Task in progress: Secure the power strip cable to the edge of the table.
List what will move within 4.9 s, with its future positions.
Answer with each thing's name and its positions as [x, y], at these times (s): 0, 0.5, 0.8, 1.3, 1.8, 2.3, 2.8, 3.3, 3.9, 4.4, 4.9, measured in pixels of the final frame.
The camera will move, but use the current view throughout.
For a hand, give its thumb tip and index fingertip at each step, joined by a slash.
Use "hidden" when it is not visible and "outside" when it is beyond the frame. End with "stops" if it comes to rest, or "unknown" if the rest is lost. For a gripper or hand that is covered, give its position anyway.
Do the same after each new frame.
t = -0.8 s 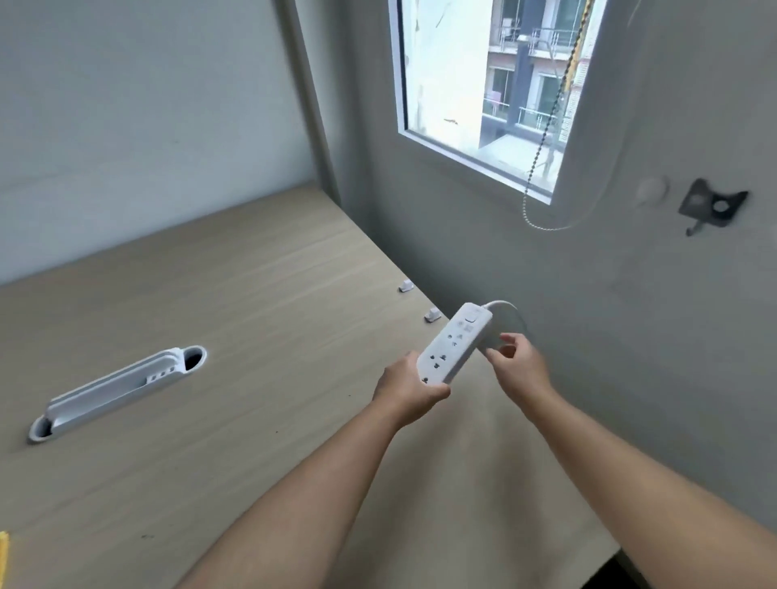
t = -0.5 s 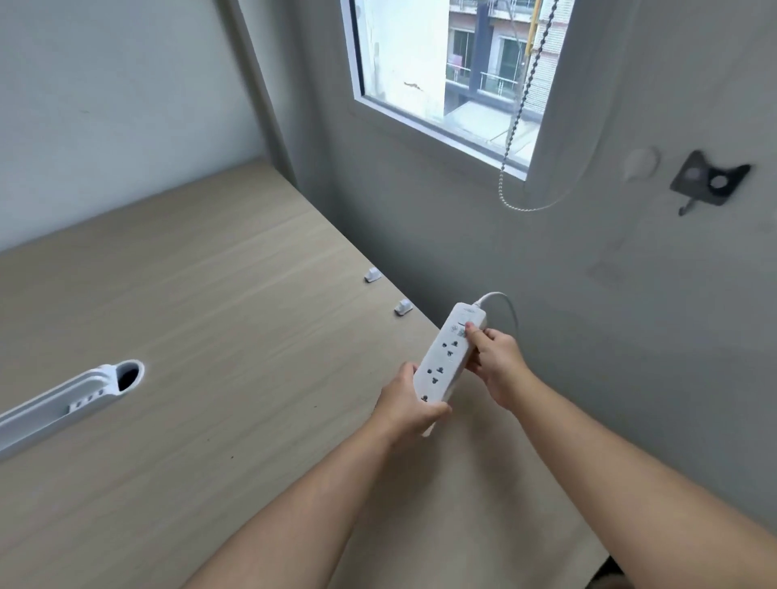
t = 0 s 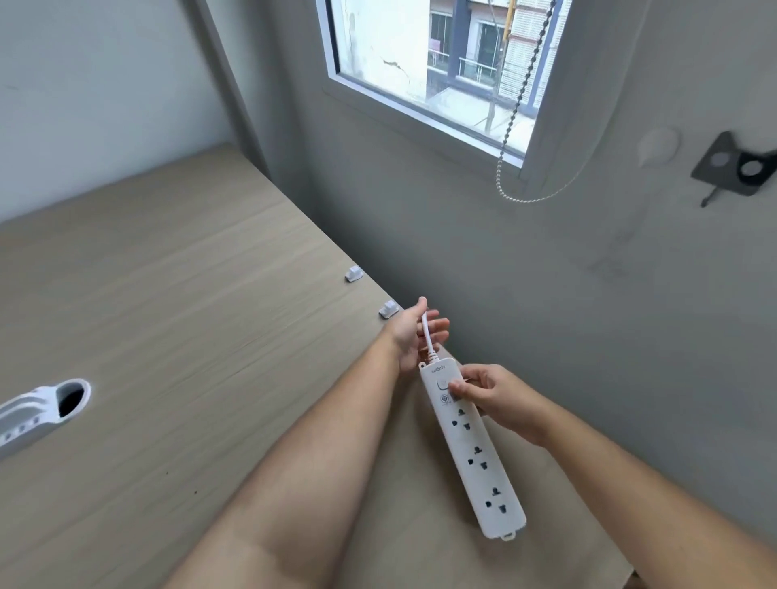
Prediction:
white power strip with cable: [474, 449] [502, 427] [494, 430] [428, 352] [484, 415] [483, 404] [481, 394] [467, 388] [471, 395] [497, 412] [492, 417]
left hand: [423, 297]/[440, 316] [360, 261]/[356, 257] [361, 266]/[357, 265] [358, 266]/[356, 264] [348, 277]/[345, 278] [359, 273]/[355, 271] [344, 253]/[342, 255] [342, 250]/[338, 252] [343, 257]/[337, 259] [419, 323]/[413, 322] [474, 410]/[452, 391]
right hand: [445, 383]/[439, 390] [460, 372]/[459, 378] [435, 350]/[442, 350] [428, 340]/[436, 346] [393, 301]/[402, 307] [391, 298]/[397, 307] [371, 266]/[377, 280] [353, 268]/[365, 267] [370, 268]/[371, 279] [474, 301]/[470, 317] [515, 409]/[506, 411]

